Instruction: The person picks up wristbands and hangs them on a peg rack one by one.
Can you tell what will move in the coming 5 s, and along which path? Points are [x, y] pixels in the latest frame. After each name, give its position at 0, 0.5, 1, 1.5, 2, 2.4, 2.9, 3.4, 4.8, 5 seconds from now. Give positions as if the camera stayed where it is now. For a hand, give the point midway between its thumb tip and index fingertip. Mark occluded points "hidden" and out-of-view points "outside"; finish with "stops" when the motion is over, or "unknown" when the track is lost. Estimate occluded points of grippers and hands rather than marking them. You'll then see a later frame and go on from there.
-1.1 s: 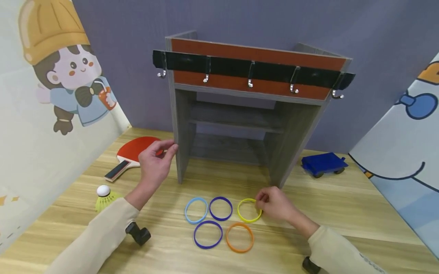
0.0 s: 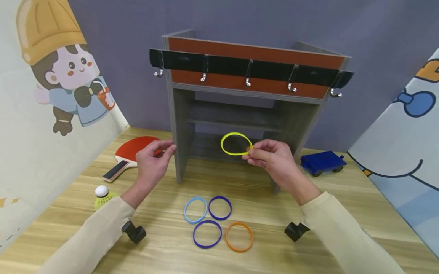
yellow wristband: [237, 144] [212, 123] [186, 102] [165, 86] [169, 88] [159, 91] stops
right hand: [253, 151] [230, 130] [207, 110] [187, 96] [187, 99] [189, 105] [214, 135] [240, 182] [249, 231] [247, 231]

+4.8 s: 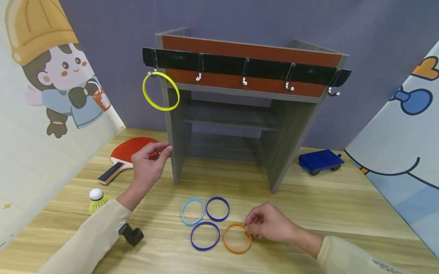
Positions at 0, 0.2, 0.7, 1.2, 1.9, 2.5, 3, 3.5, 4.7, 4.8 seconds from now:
orange wristband: [237, 238] [237, 239] [237, 239] [244, 237] [250, 233] [259, 204] [259, 177] [260, 150] [227, 105] [223, 101]
right hand: [248, 231] [246, 232] [246, 233] [253, 230] [267, 228] [277, 206] [278, 184] [279, 160] [243, 118] [240, 115]

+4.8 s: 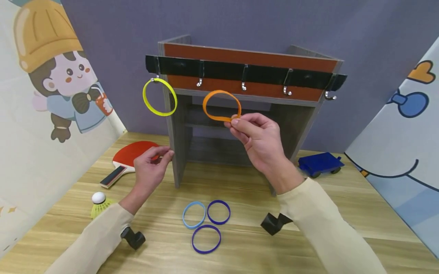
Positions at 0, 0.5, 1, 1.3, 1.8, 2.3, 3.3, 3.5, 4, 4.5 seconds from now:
orange wristband: [222, 106] [208, 94] [206, 95] [205, 96] [205, 100] [198, 100] stops
right hand: [238, 119] [223, 107] [222, 108] [221, 109] [218, 112] [232, 134] [239, 212] [239, 214] [236, 215] [232, 212]

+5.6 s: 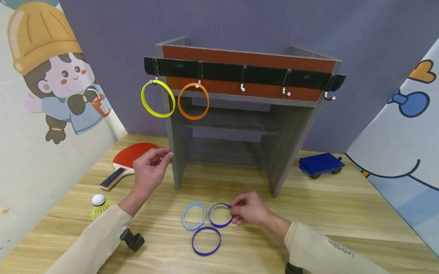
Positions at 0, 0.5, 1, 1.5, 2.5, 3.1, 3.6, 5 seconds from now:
dark blue wristband: [221, 215] [224, 211] [228, 209] [234, 198] [235, 174] [239, 155] [239, 134] [243, 104]
right hand: [231, 212] [237, 210] [242, 210] [249, 205] [252, 185] [256, 167] [256, 147] [256, 119]

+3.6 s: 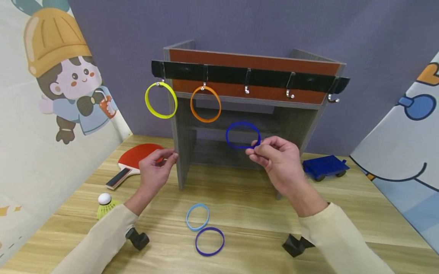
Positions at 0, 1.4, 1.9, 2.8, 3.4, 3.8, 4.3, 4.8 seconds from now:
dark blue wristband: [243, 135] [247, 105] stops
right hand: [259, 148] [259, 121] [255, 125] [240, 153] [229, 183] [224, 206] [225, 226] [223, 236]

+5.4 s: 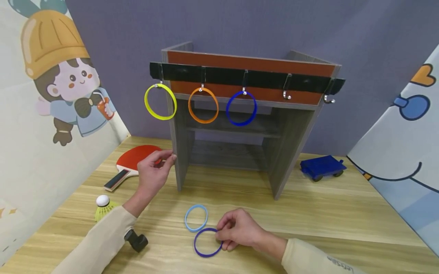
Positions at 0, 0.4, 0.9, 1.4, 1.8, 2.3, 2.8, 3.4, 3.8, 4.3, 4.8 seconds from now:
dark blue wristband: [209, 242] [208, 244] [214, 246] [224, 245] [232, 228] [241, 203] [257, 172] [281, 126] [291, 112] [290, 108] [284, 112]
right hand: [218, 237] [220, 240] [227, 241] [239, 238] [249, 223] [260, 200] [278, 172] [299, 138] [305, 126] [301, 124] [294, 128]

